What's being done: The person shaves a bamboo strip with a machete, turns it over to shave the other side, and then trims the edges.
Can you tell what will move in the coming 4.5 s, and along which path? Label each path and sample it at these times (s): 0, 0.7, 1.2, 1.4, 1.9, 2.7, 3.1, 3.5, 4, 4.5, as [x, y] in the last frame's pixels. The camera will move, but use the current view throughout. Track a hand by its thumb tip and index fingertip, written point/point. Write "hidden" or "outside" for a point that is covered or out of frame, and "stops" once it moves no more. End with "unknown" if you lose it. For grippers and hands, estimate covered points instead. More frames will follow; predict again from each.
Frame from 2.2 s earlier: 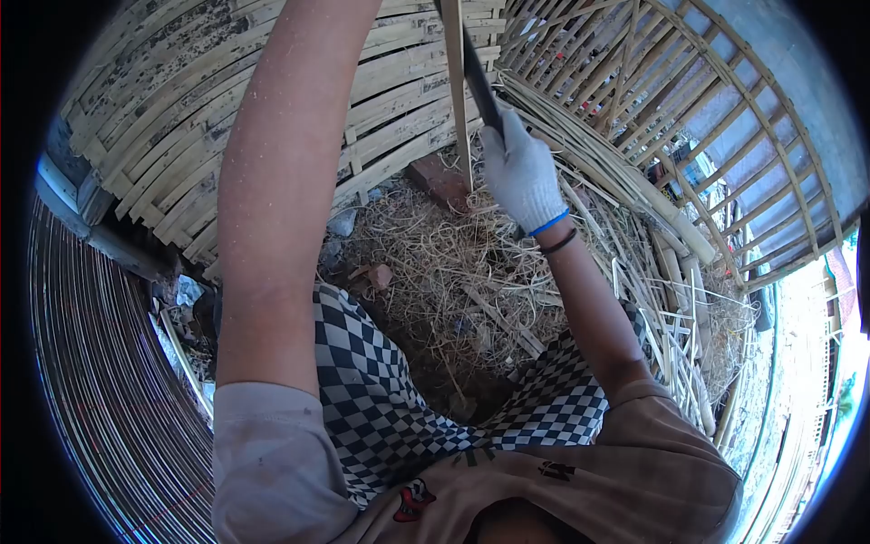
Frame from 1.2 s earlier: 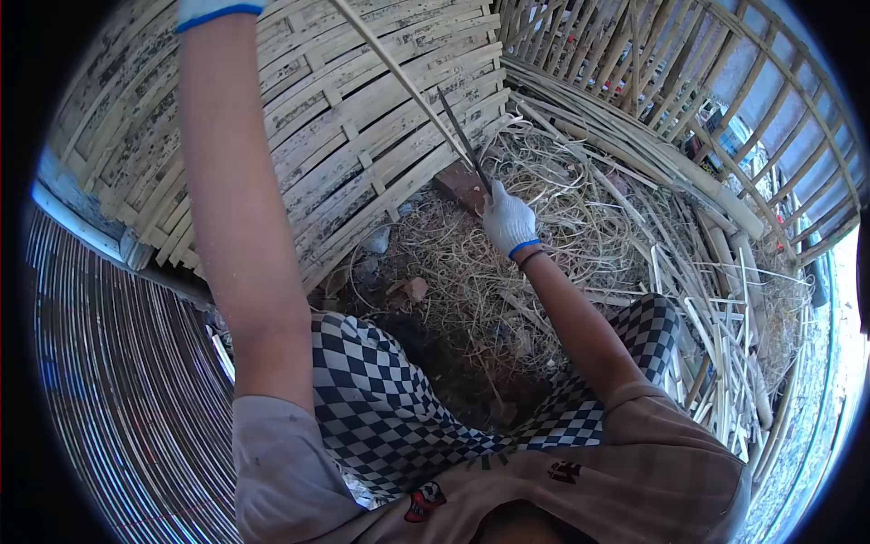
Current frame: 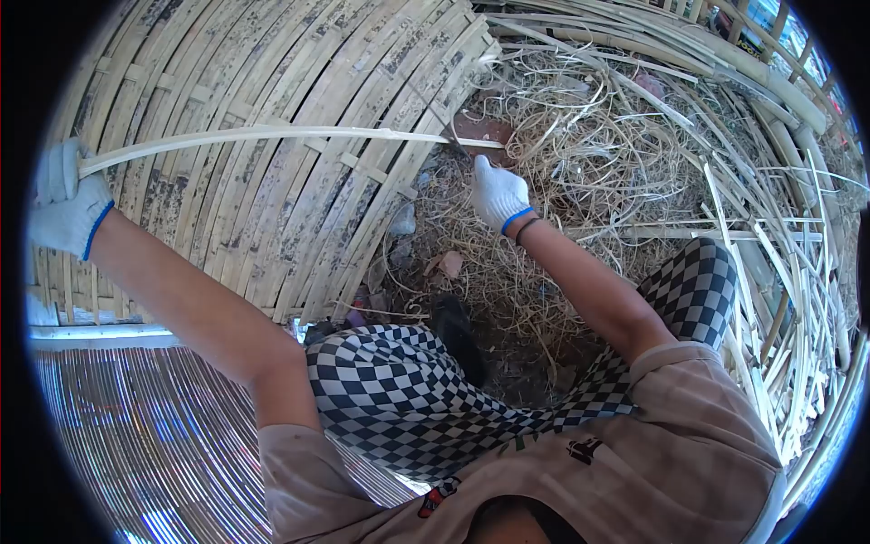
long bamboo strip: [252, 132] [256, 130] [257, 131] [251, 133] [250, 128] [89, 187] [48, 288] [62, 275] [78, 234] [94, 204]
machete: [442, 125] [395, 126] [425, 130] [485, 149] [454, 153] [280, 76] hidden [80, 144] [79, 166] [131, 143]
right hand: [475, 179]/[481, 172] [449, 174]/[448, 162] [464, 173]/[470, 168] [510, 199]/[514, 190] [487, 195]/[491, 187] [358, 158]/[375, 129] [79, 199]/[101, 144] [101, 190]/[137, 141] [102, 203]/[135, 162] [183, 188]/[213, 153]

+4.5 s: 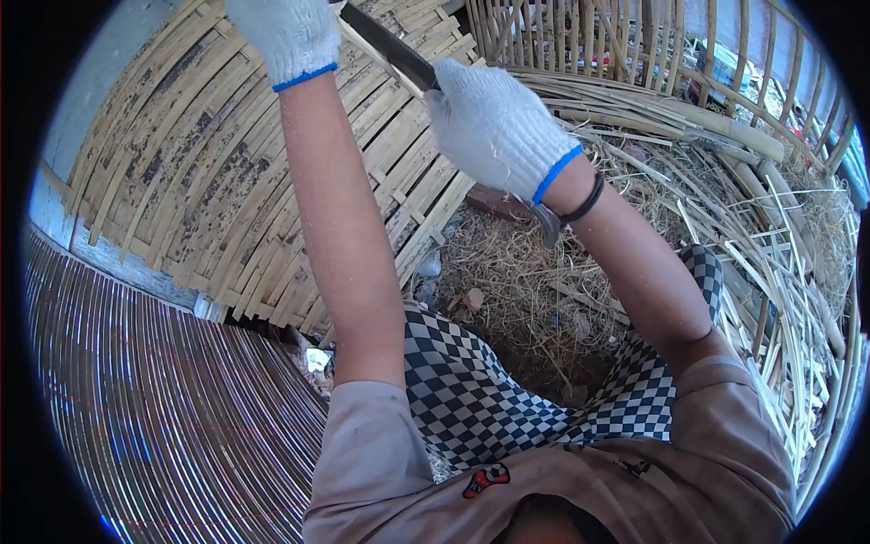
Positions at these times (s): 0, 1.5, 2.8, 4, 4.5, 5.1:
long bamboo strip: [381, 60] [373, 77] [387, 109] [378, 110] [367, 110] [357, 132]
machete: [401, 57] [419, 104] [460, 157] [473, 152] [503, 168] [495, 184]
left hand: outside outside/[246, 18] outside/[238, 27] [220, 12]/[224, 42] [181, 19]/[207, 10] [167, 28]/[196, 11]
right hand: [435, 97]/[450, 94] [455, 172]/[460, 157] [481, 197]/[484, 188] [494, 195]/[495, 188] [516, 211]/[522, 206] [509, 214]/[511, 207]

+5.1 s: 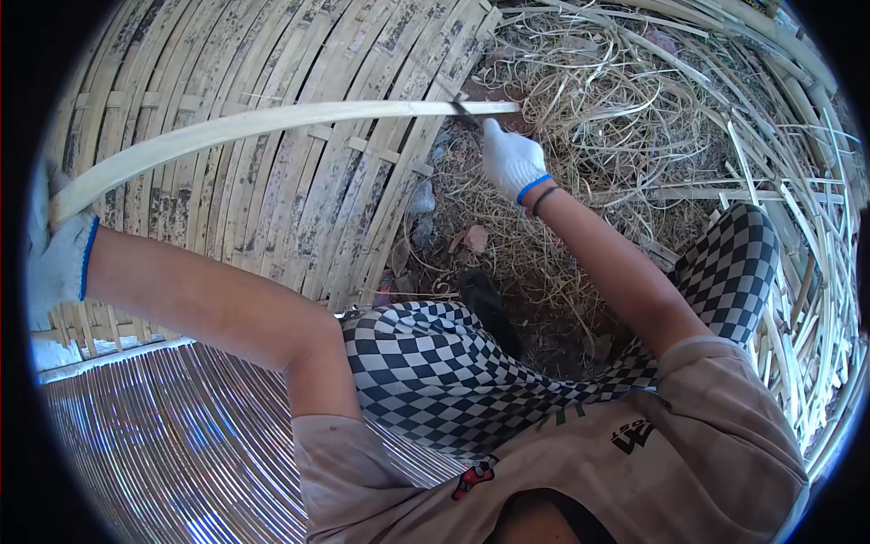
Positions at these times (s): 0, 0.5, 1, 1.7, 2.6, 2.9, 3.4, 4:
long bamboo strip: [252, 122] [256, 117] [251, 119] [216, 111] [75, 272] [76, 329] [77, 301] [84, 299]
machete: [465, 112] [469, 98] [481, 113] [543, 130] hidden hidden hidden hidden
right hand: [491, 150]/[494, 138] [489, 139]/[493, 132] [509, 144]/[513, 135] [552, 167]/[557, 164] [53, 208]/[85, 142] [62, 208]/[94, 138] unknown

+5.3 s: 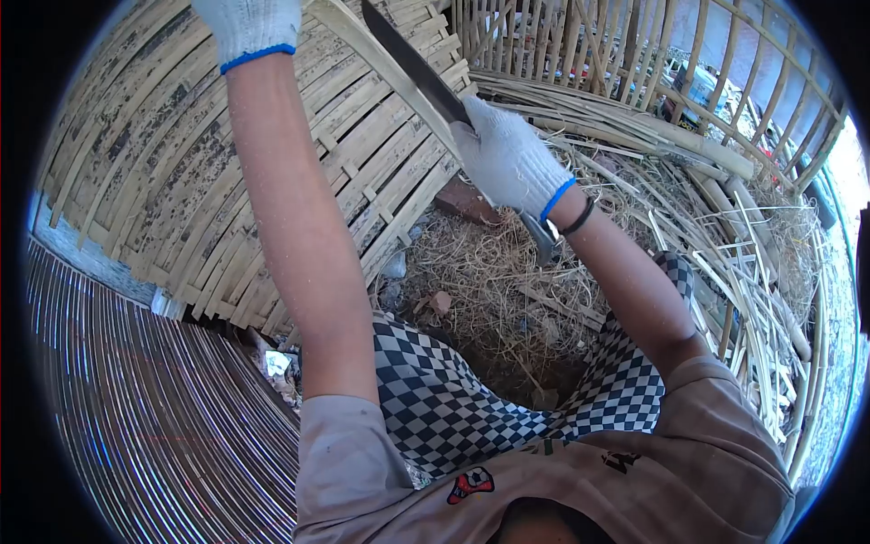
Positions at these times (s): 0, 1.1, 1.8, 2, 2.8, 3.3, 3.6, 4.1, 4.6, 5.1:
long bamboo strip: [387, 68] [350, 82] [350, 115] [342, 122] [334, 135] [348, 115] [346, 119] [335, 129] [338, 120] [332, 126]
machete: [435, 88] [465, 156] [467, 168] [463, 169] [491, 194] [501, 201] [440, 160] [504, 209] [474, 179] [464, 159]
right hand: [460, 128]/[473, 124] [474, 188]/[480, 186] [480, 209]/[484, 208] [486, 212]/[490, 206] [502, 221]/[505, 220] [505, 242]/[511, 242] [466, 205]/[472, 200] [496, 229]/[499, 227] [479, 208]/[483, 205] [467, 195]/[471, 195]

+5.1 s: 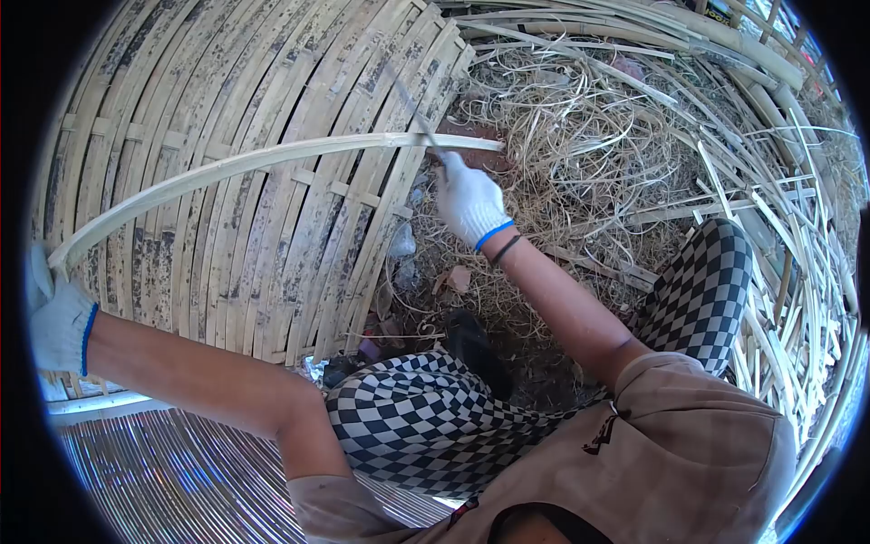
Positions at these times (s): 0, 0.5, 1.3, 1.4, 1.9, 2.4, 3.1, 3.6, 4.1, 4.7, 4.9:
long bamboo strip: [242, 163] [242, 170] [192, 172] [173, 179] [103, 229] [107, 279] [122, 277] [125, 274] [121, 275] [113, 272] [119, 257]
machete: [424, 125] [479, 140] [512, 166] [501, 156] [162, 157] [56, 212] [65, 205] [62, 221] [73, 193] [195, 153] [192, 154]
right hand: [441, 173]/[448, 169] [485, 174]/[490, 170] [516, 188]/[523, 201] [505, 183]/[511, 185] [250, 249]/[265, 199] [97, 270]/[125, 221] [109, 272]/[152, 221] [94, 264]/[127, 227] [112, 237]/[139, 188] [242, 193]/[274, 165] [259, 215]/[284, 186]

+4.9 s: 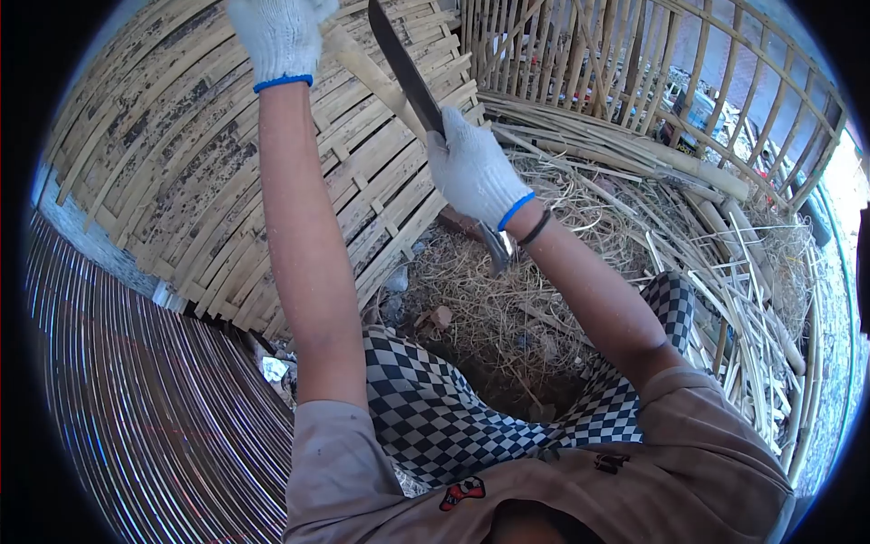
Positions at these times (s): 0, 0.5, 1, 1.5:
long bamboo strip: [377, 82] [358, 105] [357, 134] [352, 153]
machete: [415, 88] [446, 153] [445, 157] [464, 172]
left hand: outside outside/[239, 18] [175, 17]/[192, 48] [179, 18]/[179, 55]
right hand: [436, 142]/[446, 141] [456, 187]/[464, 183] [456, 203]/[463, 200] [474, 208]/[478, 205]

